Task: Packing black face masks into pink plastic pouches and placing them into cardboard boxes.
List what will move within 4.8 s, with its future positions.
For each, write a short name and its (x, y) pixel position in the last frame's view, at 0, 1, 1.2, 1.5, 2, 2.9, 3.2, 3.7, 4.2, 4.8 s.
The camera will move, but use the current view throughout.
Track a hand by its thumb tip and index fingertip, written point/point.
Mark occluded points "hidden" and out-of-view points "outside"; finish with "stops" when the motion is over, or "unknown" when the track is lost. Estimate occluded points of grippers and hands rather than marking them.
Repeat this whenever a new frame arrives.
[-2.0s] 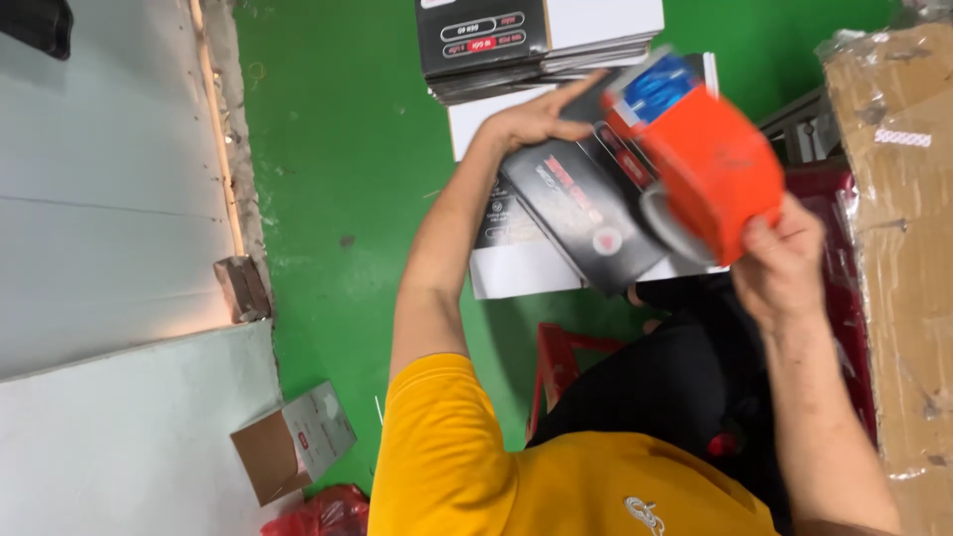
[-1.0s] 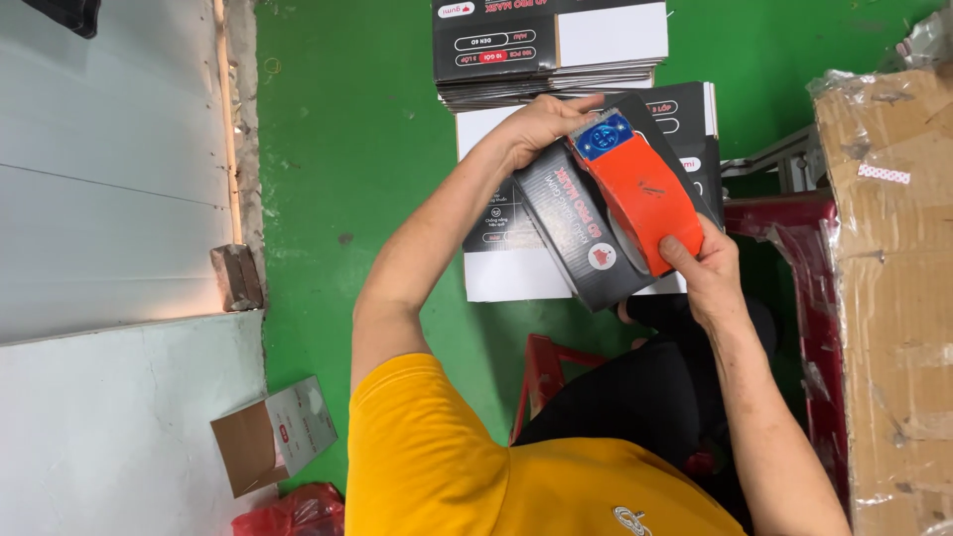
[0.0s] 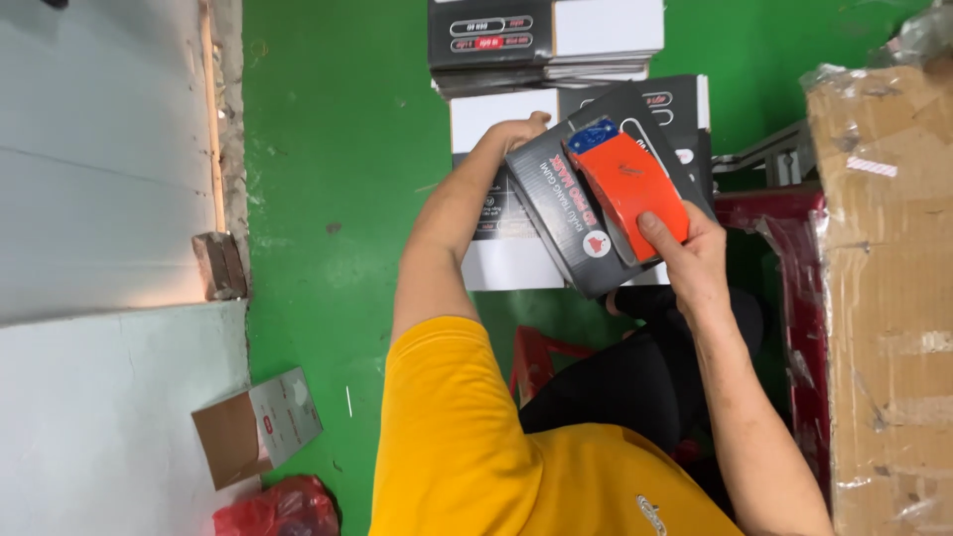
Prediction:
orange tape dispenser: (625, 191) (680, 291) (696, 294) (698, 378) (809, 376) outside stops
closed black mask box: (588, 201) (608, 142) (574, 129) (544, 173) hidden hidden hidden hidden hidden hidden
black carton with white flaps: (529, 231) (529, 231) (529, 231) (529, 231) (529, 231) (571, 197) (622, 242) (644, 235) (588, 165) (598, 180)
left hand: (557, 149)/(548, 120) (658, 240)/(651, 147) (603, 204)/(620, 132) (553, 262)/(572, 189) (754, 130)/(787, 39) (538, 161)/(511, 165) (589, 268)/(585, 243) (536, 231)/(534, 213) (583, 187)/(558, 117) (546, 183)/(470, 92)
right hand: (644, 219)/(641, 212) (656, 303)/(693, 301) (681, 313)/(719, 308) (689, 410)/(726, 379) (762, 426)/(820, 413) (815, 283)/(873, 259) (673, 88)/(775, 32) (781, 158)/(830, 74) (584, 204)/(606, 118) (687, 81)/(725, 32)

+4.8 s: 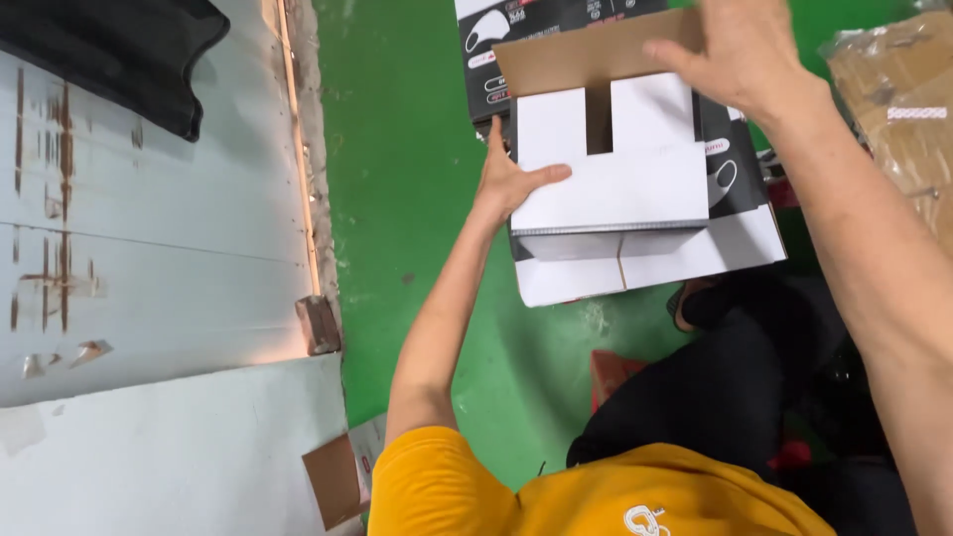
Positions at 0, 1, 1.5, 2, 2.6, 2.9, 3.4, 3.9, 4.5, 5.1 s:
orange tape dispenser: outside outside outside (835, 142) (580, 155) (574, 149) (574, 161) (582, 148) (575, 138) (885, 174)
black carton with white flaps: (608, 156) (598, 155) (590, 145) (605, 165) (613, 197) (609, 196) (617, 208) (625, 194) (614, 182) (618, 161)
left hand: (567, 173)/(492, 117) (527, 134)/(516, 120) (502, 130)/(503, 116) (529, 126)/(521, 108) (536, 164)/(538, 154) (522, 162)/(532, 151) (502, 166)/(521, 158) (537, 174)/(540, 163) (517, 182)/(523, 167) (516, 174)/(514, 154)
right hand: (660, 53)/(681, 7) (636, 155)/(643, 111) (947, 210)/outside (853, 198)/(847, 125) (632, 153)/(621, 136) (625, 150)/(614, 135) (609, 161)/(602, 148) (622, 147)/(614, 135) (606, 142)/(601, 130) (782, 176)/(780, 150)

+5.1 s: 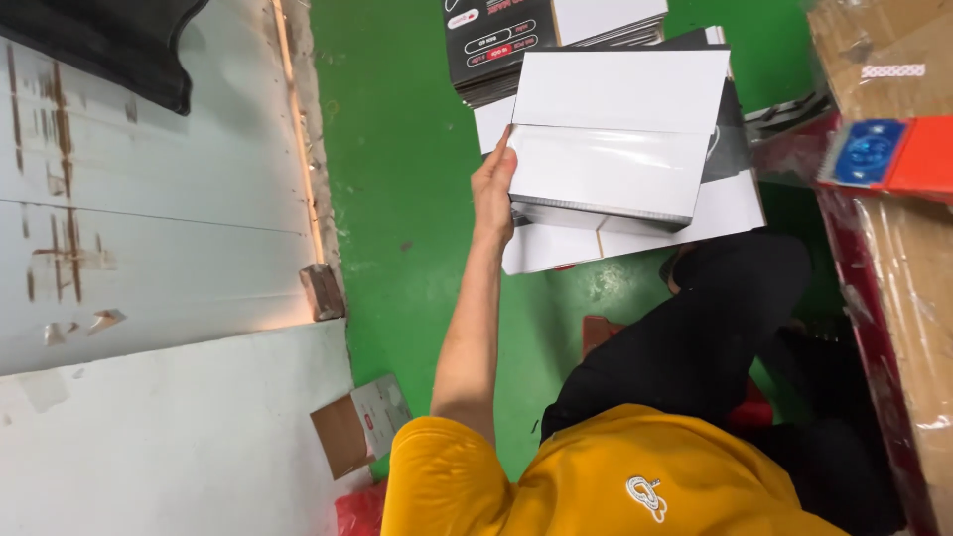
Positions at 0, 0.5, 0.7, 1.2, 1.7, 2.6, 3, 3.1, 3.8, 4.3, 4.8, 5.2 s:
orange tape dispenser: (901, 156) (759, 122) (740, 100) (713, 146) stops
black carton with white flaps: (614, 140) (617, 125) (607, 107) (601, 88) (569, 102) (527, 138) (511, 110) (513, 114) (596, 173) stops
left hand: (511, 152)/(510, 130) (563, 205)/(560, 109) (554, 212)/(547, 111) (570, 200)/(551, 105) (533, 175)/(469, 112) (535, 210)/(551, 149) (523, 229)/(529, 194) (539, 246)/(535, 206) outside outside outside outside
right hand: (790, 157)/(790, 128) (725, 176)/(764, 145) (708, 156)/(738, 129) (732, 56)/(712, 23) (725, 139)/(766, 82) (582, 119)/(618, 79) (615, 88)/(625, 74) (619, 100)/(658, 66) unknown

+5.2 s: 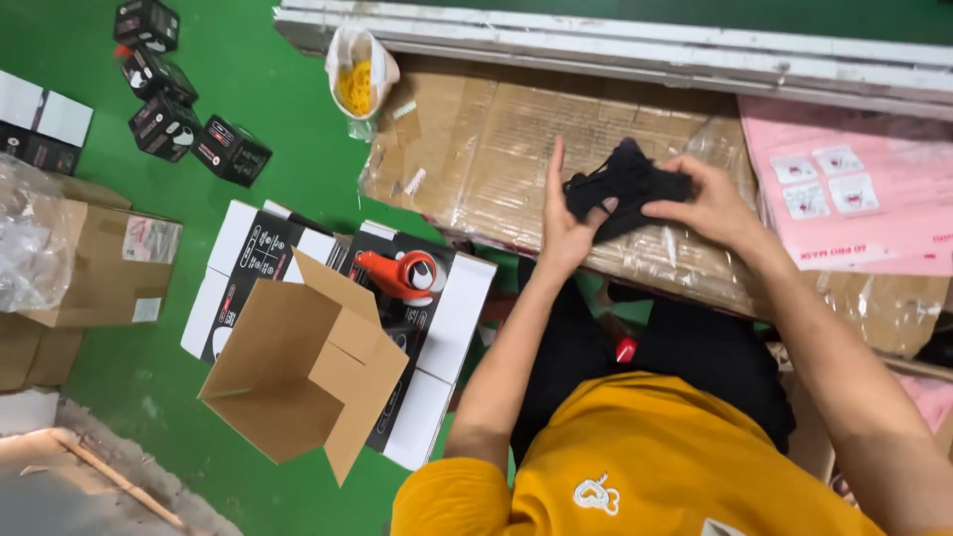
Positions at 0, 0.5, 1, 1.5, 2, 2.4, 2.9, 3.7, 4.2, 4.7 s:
bunch of black face masks: (625, 189) (709, 224) (617, 163) (617, 158) (536, 229) (571, 228) (668, 230) (604, 155) (628, 190) (627, 171)
left hand: (617, 199)/(567, 131) (535, 215)/(540, 183) (598, 199)/(587, 142) (607, 182)/(601, 155) (531, 248)/(521, 232) (557, 239)/(554, 222) (605, 209)/(600, 194) (605, 177)/(590, 138) (618, 199)/(617, 187) (602, 185)/(600, 173)
right hand: (645, 204)/(654, 171) (744, 213)/(717, 173) (651, 142)/(655, 111) (620, 196)/(633, 143) (648, 372)/(644, 333) (699, 386)/(678, 352) (723, 207)/(727, 202) (633, 190)/(712, 38) (620, 212)/(656, 89) (621, 202)/(613, 122)

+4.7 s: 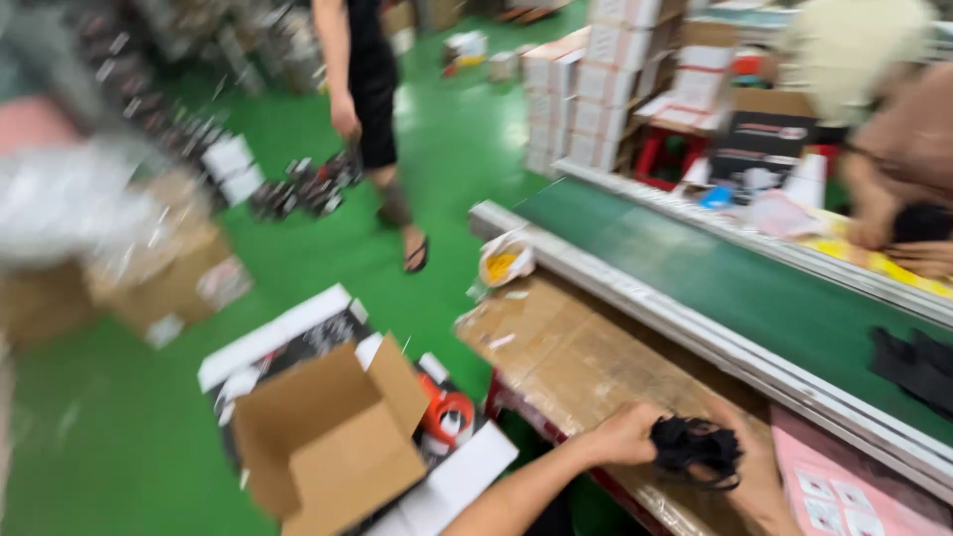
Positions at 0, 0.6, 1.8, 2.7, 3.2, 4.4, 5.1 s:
bunch of black face masks: (694, 450) (709, 456) outside (869, 486) (791, 497) hidden hidden
pink plastic pouch: (849, 491) (849, 491) hidden (842, 454) (740, 492) (739, 458) (611, 395)
bunch of black face masks: (914, 369) (914, 369) (914, 369) (914, 369) (914, 369) (914, 369) (880, 371)
left hand: (669, 448)/(671, 438) (683, 466)/(682, 456) unknown
right hand: (679, 473)/(694, 407) (691, 459)/(740, 394) outside outside/(904, 499) outside/(817, 525) (773, 453)/(783, 446) (842, 428)/(896, 407)

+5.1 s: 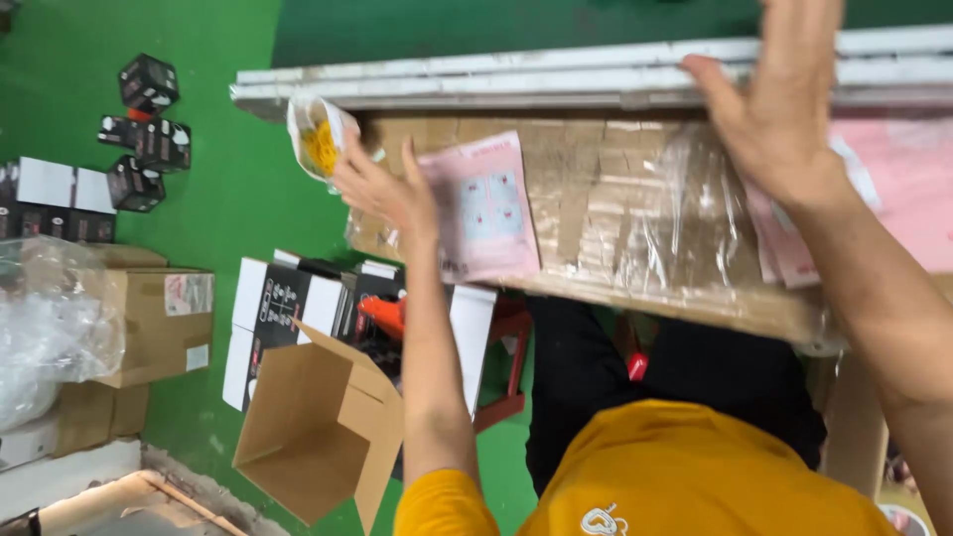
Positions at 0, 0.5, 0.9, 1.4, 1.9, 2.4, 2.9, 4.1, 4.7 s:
bunch of black face masks: outside outside (671, 199) (616, 263) (673, 303) (616, 244) (603, 261) outside (895, 246)
pink plastic pouch: (879, 194) (879, 194) (879, 194) (879, 194) (879, 194) (879, 194) (879, 194) (849, 147) (747, 251)
right hand: (700, 67)/outside outside (671, 193)/(696, 142) (636, 244)/(643, 210) (682, 208)/(685, 178) (685, 190)/(694, 167) (634, 258)/(651, 150) outside (901, 217)/(900, 161)

